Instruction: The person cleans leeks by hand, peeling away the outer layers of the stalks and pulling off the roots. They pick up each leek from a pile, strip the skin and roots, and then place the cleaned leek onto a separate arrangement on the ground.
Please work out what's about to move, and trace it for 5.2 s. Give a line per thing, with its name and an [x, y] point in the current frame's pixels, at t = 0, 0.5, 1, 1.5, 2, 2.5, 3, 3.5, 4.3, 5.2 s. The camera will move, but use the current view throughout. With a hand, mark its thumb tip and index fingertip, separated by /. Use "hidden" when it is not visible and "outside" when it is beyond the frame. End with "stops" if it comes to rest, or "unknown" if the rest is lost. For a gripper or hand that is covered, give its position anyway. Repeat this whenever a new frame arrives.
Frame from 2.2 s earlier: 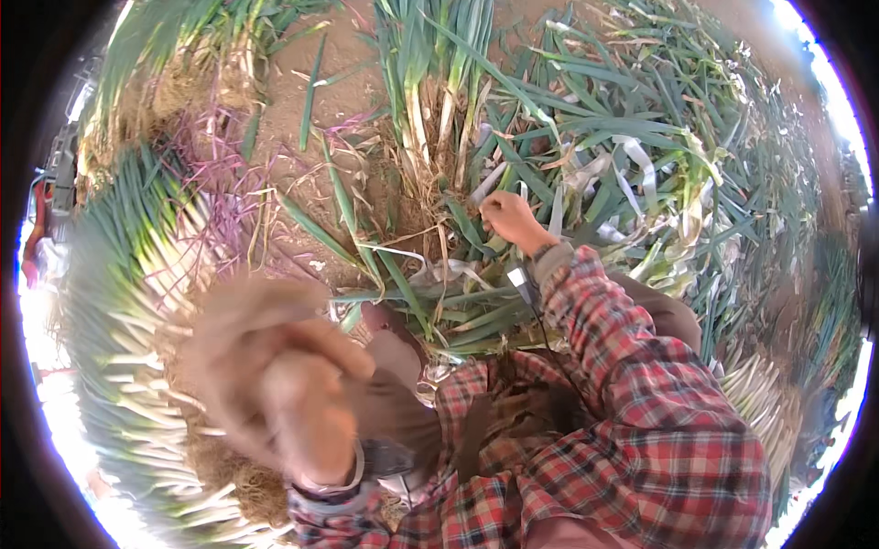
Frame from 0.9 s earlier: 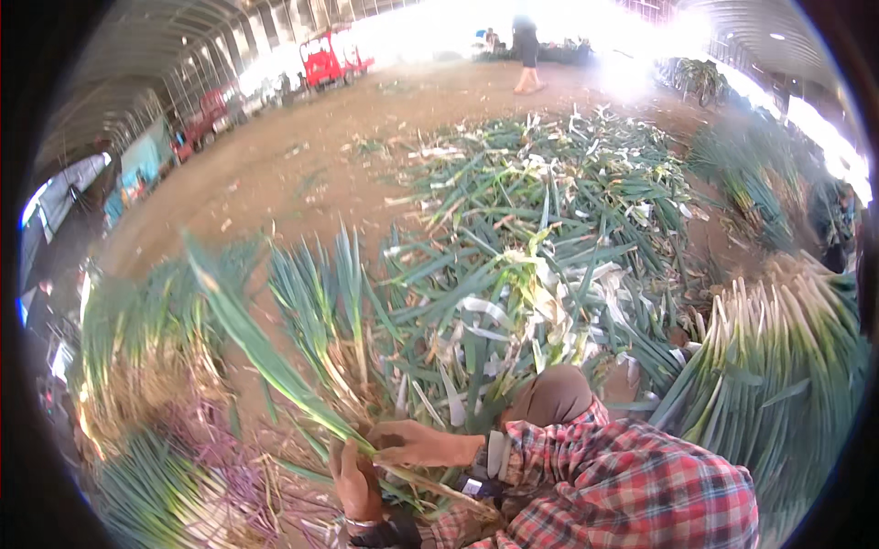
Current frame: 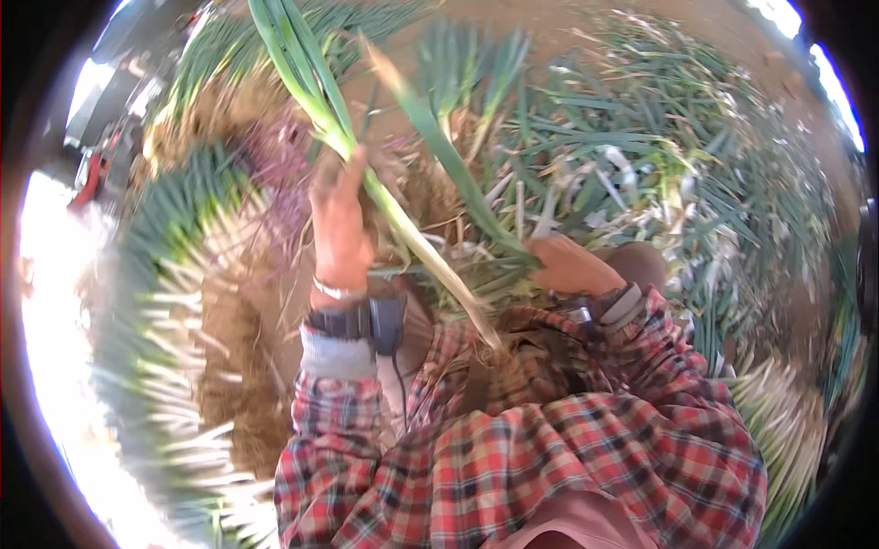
slender leek: [364, 176] [385, 169] [417, 184] [344, 169] [403, 153] [399, 157] [398, 156] [468, 146] [400, 177] [364, 171]
left hand: [360, 165]/[371, 148] [362, 138]/[379, 124] [410, 133]/[422, 132] [303, 115]/[332, 99] [406, 162]/[414, 158] [402, 170]/[411, 159] [389, 170]/[405, 164] [426, 241]/[428, 223] [392, 127]/[404, 140] [338, 116]/[350, 131]
right hand: [528, 279]/[529, 256] [449, 283]/[438, 256] [425, 207]/[422, 188] [489, 233]/[487, 216] [460, 239]/[467, 215] [463, 229]/[471, 208] [458, 242]/[459, 238] [498, 195]/[464, 201] [451, 209]/[445, 199] [487, 233]/[486, 197]

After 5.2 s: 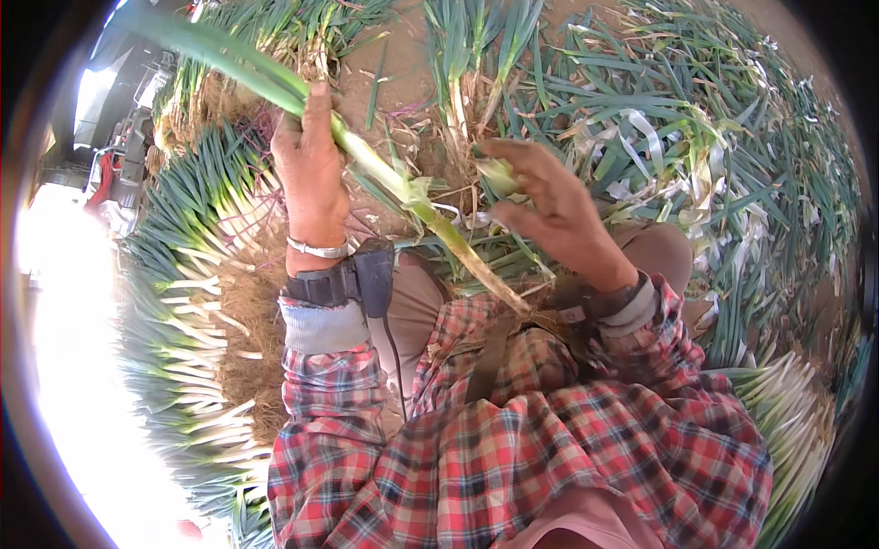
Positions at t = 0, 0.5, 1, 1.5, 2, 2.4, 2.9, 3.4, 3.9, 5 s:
slender leek: [350, 143] [318, 159] [261, 204] [204, 241] [236, 209] [236, 225] [239, 253] [275, 282] [274, 312] [458, 451]
left hand: [315, 86]/[333, 101] [276, 114]/[293, 119] [180, 182]/[196, 178] [133, 239]/[143, 236] [156, 202]/[172, 186] [163, 241]/[171, 232] [184, 271]/[188, 239] [215, 297]/[232, 269] [214, 359]/[220, 344] [463, 499]/[466, 498]
right hand: [492, 208]/[491, 167] [512, 268]/[492, 258] [556, 281]/[541, 275] [603, 204]/[599, 163] [460, 266]/[457, 239] [591, 272]/[581, 262] [413, 339]/[394, 316] [261, 294]/[264, 286] [446, 258]/[432, 237] [370, 270]/[366, 264]

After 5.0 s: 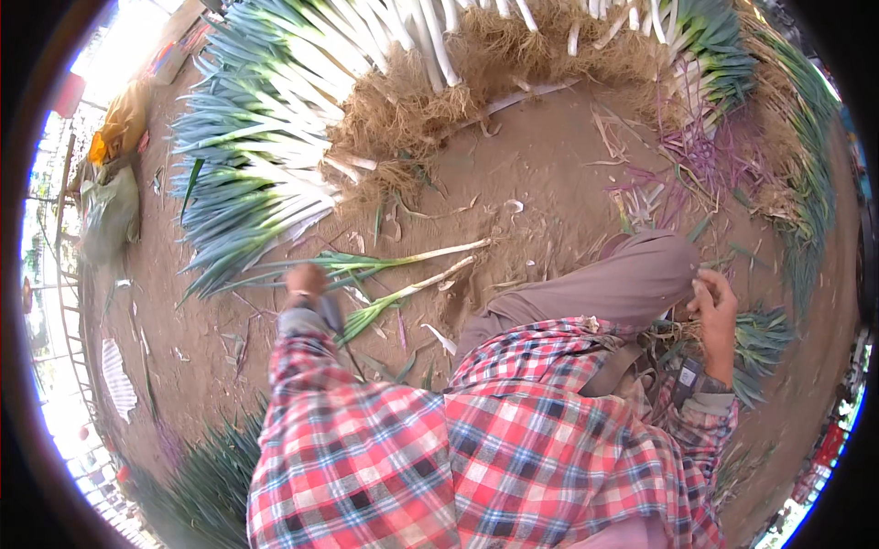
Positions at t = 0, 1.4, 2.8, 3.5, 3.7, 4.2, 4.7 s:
thick leek with roots: hidden [725, 356] [773, 460] [811, 391] [814, 365] [818, 340] [818, 381]
left hand: [311, 268]/[312, 270] [743, 324]/[736, 325] [672, 434]/[671, 425] [824, 406]/[841, 364] [830, 385]/[837, 362] [848, 368]/[848, 356] unknown
right hand: [694, 282]/[693, 271] [686, 342]/[678, 350] [773, 444]/[767, 428] [811, 419]/[806, 404] [792, 411]/[788, 404] [749, 429]/[755, 424] [793, 402]/[790, 384]

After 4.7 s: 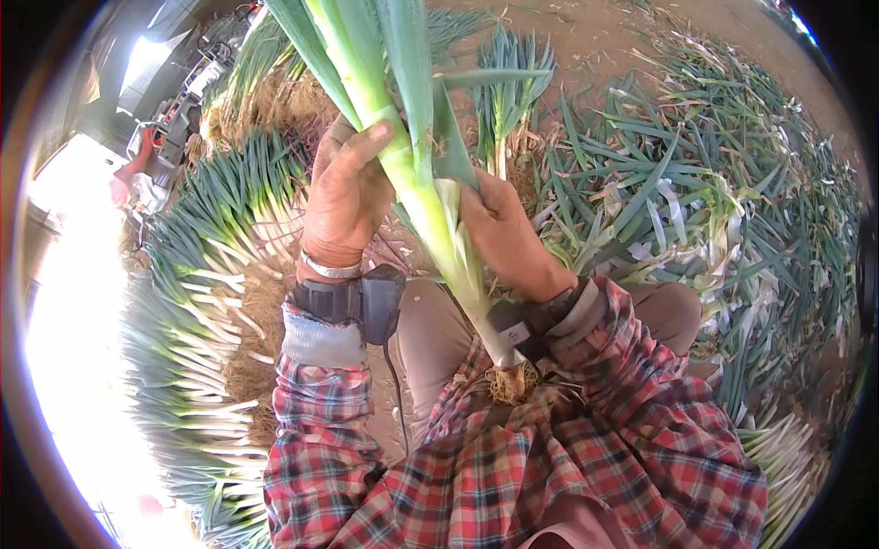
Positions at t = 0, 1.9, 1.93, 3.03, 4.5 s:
thick leek with roots: [408, 176] [337, 214] [336, 215] [292, 222] [308, 205]
left hand: [376, 125]/[390, 96] [282, 141]/[298, 145] [279, 142]/[293, 148] [224, 175]/[234, 182] [256, 131]/[271, 138]
right hand: [453, 191]/[442, 194] [470, 323]/[463, 306] [479, 321]/[468, 307] [492, 339]/[507, 336] [508, 320]/[510, 315]

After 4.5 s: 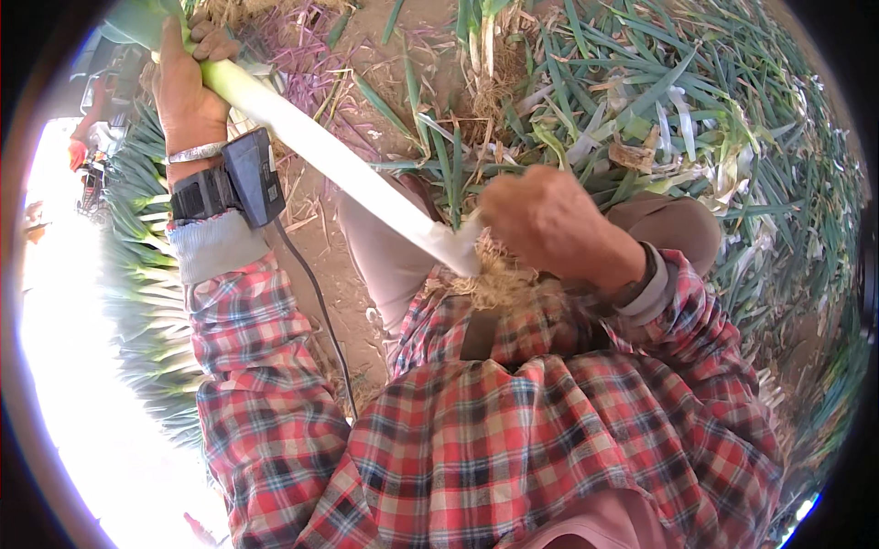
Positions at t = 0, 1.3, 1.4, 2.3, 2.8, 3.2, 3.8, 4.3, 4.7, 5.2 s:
thick leek with roots: [244, 92] [308, 59] [308, 70] [334, 81] [244, 98] [166, 149] [245, 126] [277, 139] [207, 159] [205, 173]
left hand: [177, 23]/[196, 24] [154, 25]/outside [158, 25]/outside outside [173, 23]/[176, 44] [86, 120]/[92, 122] [171, 96]/[187, 82] [186, 101]/[200, 99] [127, 150]/[138, 155] [142, 129]/[156, 133]
right hand: [501, 219]/[504, 213] [384, 91]/[394, 70] [416, 91]/[423, 74] [549, 152]/[542, 155] [531, 219]/[546, 217] [547, 202]/[545, 158] [423, 175]/[423, 123] [511, 88]/[494, 106] [659, 140]/[673, 129] [651, 169]/[653, 151]

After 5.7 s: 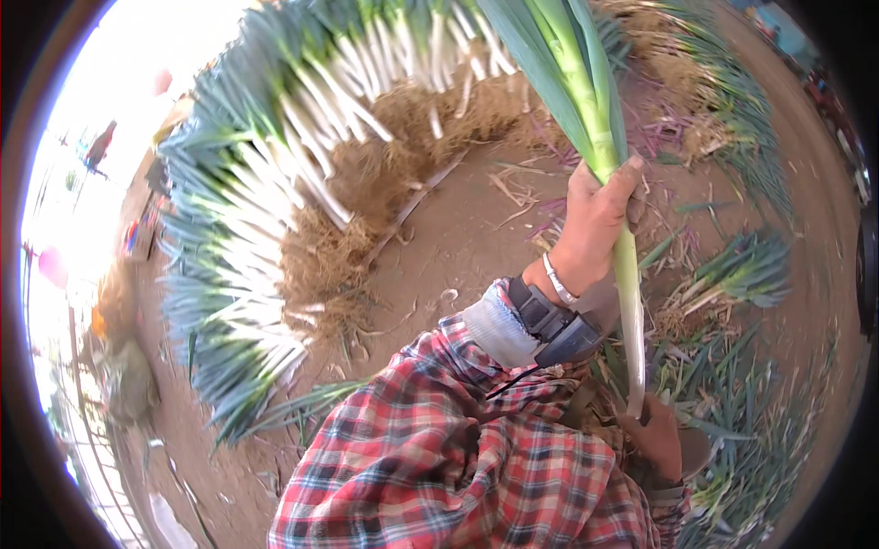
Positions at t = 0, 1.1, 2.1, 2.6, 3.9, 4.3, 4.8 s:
thick leek with roots: [614, 199] [250, 320] hidden hidden hidden hidden hidden
thick leek with yellowed leaf: hidden hidden [755, 286] [765, 286] [792, 456] [810, 425] [780, 389]
left hand: [640, 159]/[630, 164] [234, 332]/[242, 333] [687, 249]/[683, 255] [698, 275]/[690, 281] [781, 418]/[789, 406] [697, 362]/[693, 355] [815, 361]/[810, 360]
right hand: [624, 418]/[637, 399] [415, 298]/[414, 269] [681, 335]/[676, 342] [685, 322]/[679, 322] [694, 461]/[703, 455] [691, 442]/[704, 431] [755, 412]/[765, 393]

